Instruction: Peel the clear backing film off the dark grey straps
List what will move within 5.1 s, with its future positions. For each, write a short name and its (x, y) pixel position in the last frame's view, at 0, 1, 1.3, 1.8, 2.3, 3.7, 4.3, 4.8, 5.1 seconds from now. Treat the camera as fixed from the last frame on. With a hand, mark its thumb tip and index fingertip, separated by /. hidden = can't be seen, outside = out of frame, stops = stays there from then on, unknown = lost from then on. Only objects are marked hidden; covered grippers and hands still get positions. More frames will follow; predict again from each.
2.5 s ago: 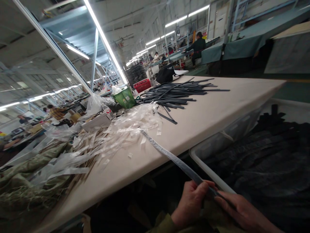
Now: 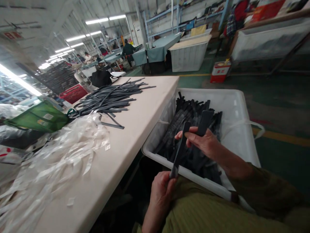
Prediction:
dark grey strap in clear film: (180, 152) (202, 123) (202, 123) hidden hidden hidden hidden hidden hidden
dark grey strap: hidden hidden hidden (163, 173) (138, 172) (127, 167) (113, 183) (125, 170) (137, 185)
dark grey strap: hidden (185, 147) (178, 153) (149, 144) (133, 156) (129, 156) (115, 170) (129, 158) (143, 178)
clear film strip: hidden hidden hidden hidden hidden (85, 178) (97, 180) (95, 185) (88, 184)
left hand: (174, 178)/(177, 177) (169, 185)/(166, 177) (167, 183)/(165, 175) (173, 174)/(173, 169) (147, 171)/(152, 166) (101, 182)/(108, 181) (121, 190)/(131, 187) (112, 183)/(118, 184) (105, 180)/(111, 179)
right hand: (182, 134)/(176, 138) (190, 147)/(185, 146) (180, 154)/(176, 152) (141, 143)/(134, 150) (132, 166)/(133, 175) (125, 170)/(126, 175) (111, 184)/(118, 187) (125, 173)/(130, 178) (139, 185)/(148, 192)

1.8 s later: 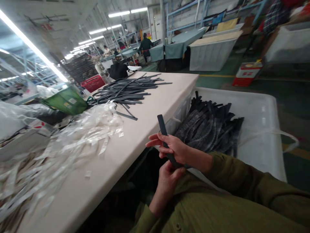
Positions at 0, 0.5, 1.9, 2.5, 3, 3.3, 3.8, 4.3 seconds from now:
dark grey strap: (175, 165) (150, 160) (139, 154) (127, 165) (139, 156) (148, 171) (148, 172) (145, 169)
dark grey strap: (165, 136) (146, 145) (142, 145) (130, 154) (144, 146) (154, 166) stops
clear film strip: hidden hidden (103, 156) (112, 160) (111, 164) (106, 161) (105, 160) (107, 162)
left hand: (185, 168)/(184, 164) (159, 161)/(162, 158) (117, 162)/(122, 163) (134, 173)/(141, 172) (126, 165)/(130, 167) (120, 161)/(125, 162) (120, 162)/(125, 163) (136, 162)/(140, 162)
right hand: (157, 134)/(150, 139) (145, 154)/(144, 162) (137, 156)/(137, 161) (126, 165)/(130, 170) (139, 158)/(142, 164) (150, 172)/(157, 180) (149, 172)/(155, 180) (146, 169)/(152, 176)

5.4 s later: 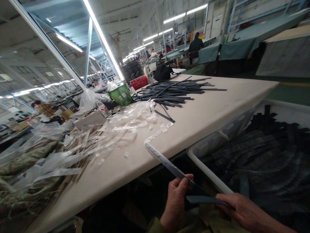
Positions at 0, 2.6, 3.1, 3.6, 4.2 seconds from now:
dark grey strap: (186, 179) (205, 169) (193, 214) (170, 206) (171, 183)
dark grey strap: (216, 201) (240, 189) (246, 192) (208, 184) (201, 180)
clear film strip: (150, 146) (162, 135) (138, 189) (120, 210) (147, 185)
left hand: (188, 178)/(192, 177) (200, 165)/(200, 158) (184, 219)/(182, 205) (164, 204)/(165, 197) (165, 180)/(165, 177)
right hand: (212, 200)/(220, 214) (230, 189)/(230, 209) (234, 208)/(253, 226) (199, 199)/(221, 211) (195, 186)/(210, 194)

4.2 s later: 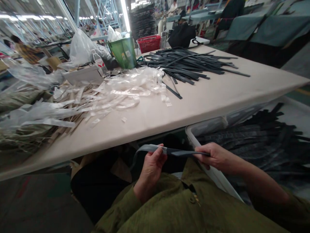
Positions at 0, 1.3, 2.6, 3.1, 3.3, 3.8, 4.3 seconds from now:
dark grey strap: (167, 151) (162, 151) (164, 154) (159, 158) (157, 159) (166, 184) (176, 185)
dark grey strap: (199, 153) (173, 149) hidden hidden hidden (193, 130) (202, 123)
clear film strip: (143, 149) (152, 148) (159, 152) (158, 157) (157, 159) (166, 184) (176, 185)
left hand: (162, 147)/(162, 146) (161, 148)/(162, 150) (156, 146)/(158, 146) unknown
right hand: (191, 157)/(202, 165) (170, 153)/(179, 163) unknown

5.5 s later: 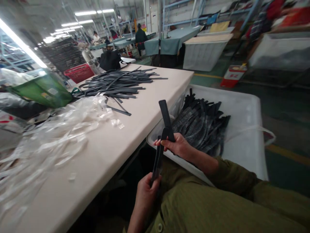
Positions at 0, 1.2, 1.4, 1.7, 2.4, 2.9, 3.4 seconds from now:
dark grey strap: (168, 126) (188, 145) (183, 147) (169, 160) (140, 153) (153, 149) (129, 146)
clear film strip: hidden hidden hidden hidden (107, 120) (113, 120) (112, 136)
left hand: (161, 176)/(161, 180) (156, 182)/(156, 176) (156, 181)/(156, 175) (151, 174)/(152, 161) (120, 142)/(123, 138) (121, 134)/(123, 135) (125, 167)/(126, 162)
right hand: (161, 142)/(157, 145) (189, 148)/(189, 147) (186, 148)/(185, 150) (166, 167)/(169, 180) (139, 156)/(140, 164) (153, 151)/(151, 159) (121, 155)/(127, 157)

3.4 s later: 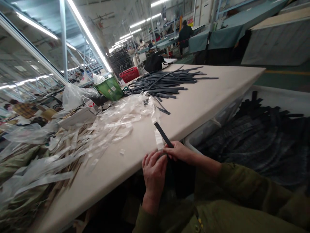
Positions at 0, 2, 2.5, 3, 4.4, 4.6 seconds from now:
dark grey strap: (168, 142) hidden hidden (176, 193) (174, 178) (168, 175)
clear film strip: (156, 129) hidden hidden (153, 201) (156, 180) (155, 179)

